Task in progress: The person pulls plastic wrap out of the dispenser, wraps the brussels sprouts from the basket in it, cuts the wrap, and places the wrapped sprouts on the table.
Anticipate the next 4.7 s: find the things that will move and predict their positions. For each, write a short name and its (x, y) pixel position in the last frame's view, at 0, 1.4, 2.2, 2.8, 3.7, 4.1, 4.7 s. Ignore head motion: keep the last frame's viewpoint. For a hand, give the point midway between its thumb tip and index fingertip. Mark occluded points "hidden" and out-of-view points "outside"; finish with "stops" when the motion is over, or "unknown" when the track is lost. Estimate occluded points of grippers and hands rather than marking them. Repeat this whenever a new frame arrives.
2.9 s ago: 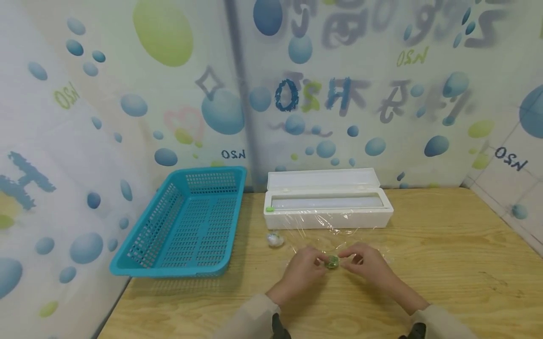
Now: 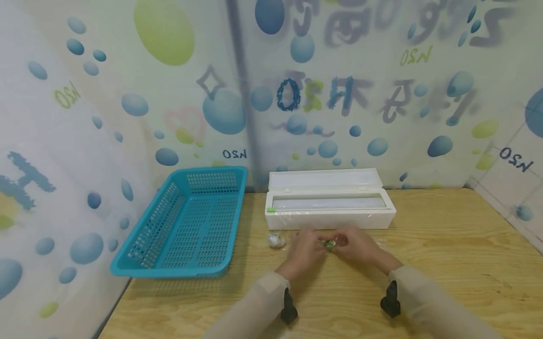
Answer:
green brussels sprout: (330, 245) (331, 236) stops
left hand: (325, 245) (325, 238) (324, 233) (323, 234) (287, 208) (278, 209) (275, 209)
right hand: (327, 246) (327, 239) (325, 234) (325, 235) (300, 215) (282, 208) (266, 209)

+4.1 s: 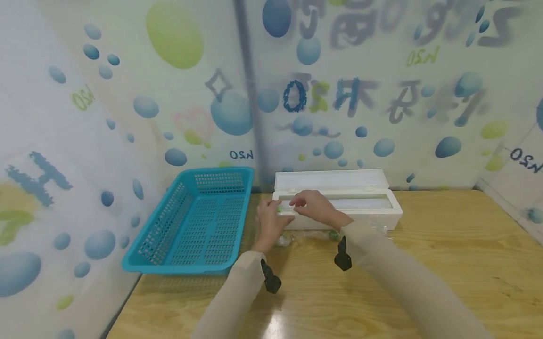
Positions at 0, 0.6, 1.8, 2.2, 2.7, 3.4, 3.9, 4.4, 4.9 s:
green slide cutter tab: (279, 209) (276, 208) (283, 209) (293, 209) (298, 210) (338, 210) (368, 210) (388, 209) (393, 209)
right hand: (288, 208) (272, 209) (278, 211) (290, 211) (294, 211) (333, 211) (365, 211) (385, 210) (391, 210)

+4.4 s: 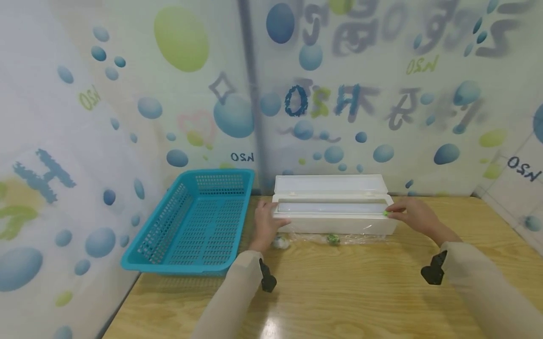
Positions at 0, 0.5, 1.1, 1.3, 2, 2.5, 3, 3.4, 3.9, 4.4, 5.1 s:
left hand: (279, 212) (280, 212) (284, 212) (287, 215) (293, 232) (293, 242) (294, 241) (293, 243) (306, 235) (322, 237) (331, 239)
right hand: (383, 214) (390, 214) (376, 213) (372, 217) (373, 225) (373, 238) (371, 248) (371, 248) (361, 238) (335, 234) (335, 242)

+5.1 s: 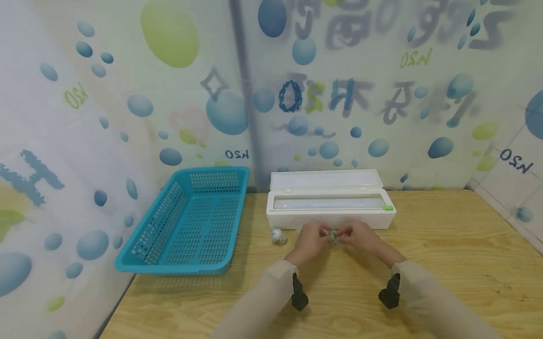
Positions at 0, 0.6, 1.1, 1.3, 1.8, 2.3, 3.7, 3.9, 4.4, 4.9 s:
green brussels sprout: (333, 235) (334, 253) (333, 267) (332, 267) (333, 266) (333, 265) (333, 272) stops
sheet of clear plastic wrap: (334, 237) (349, 273) (345, 293) (344, 293) (343, 292) (337, 284) (335, 255) stops
left hand: (327, 235) (330, 247) (329, 261) stops
right hand: (332, 238) (334, 255) (333, 270) (334, 274) (334, 280) (327, 281) (332, 258) (331, 253) stops

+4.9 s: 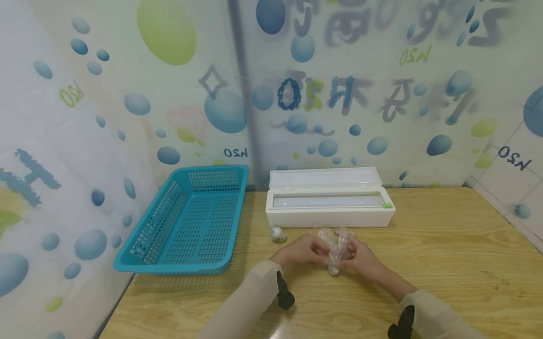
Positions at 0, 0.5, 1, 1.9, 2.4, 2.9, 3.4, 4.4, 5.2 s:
green brussels sprout: (333, 269) (334, 268) (333, 265) (333, 260) (332, 261) (331, 261) (332, 257) (331, 257) (330, 252)

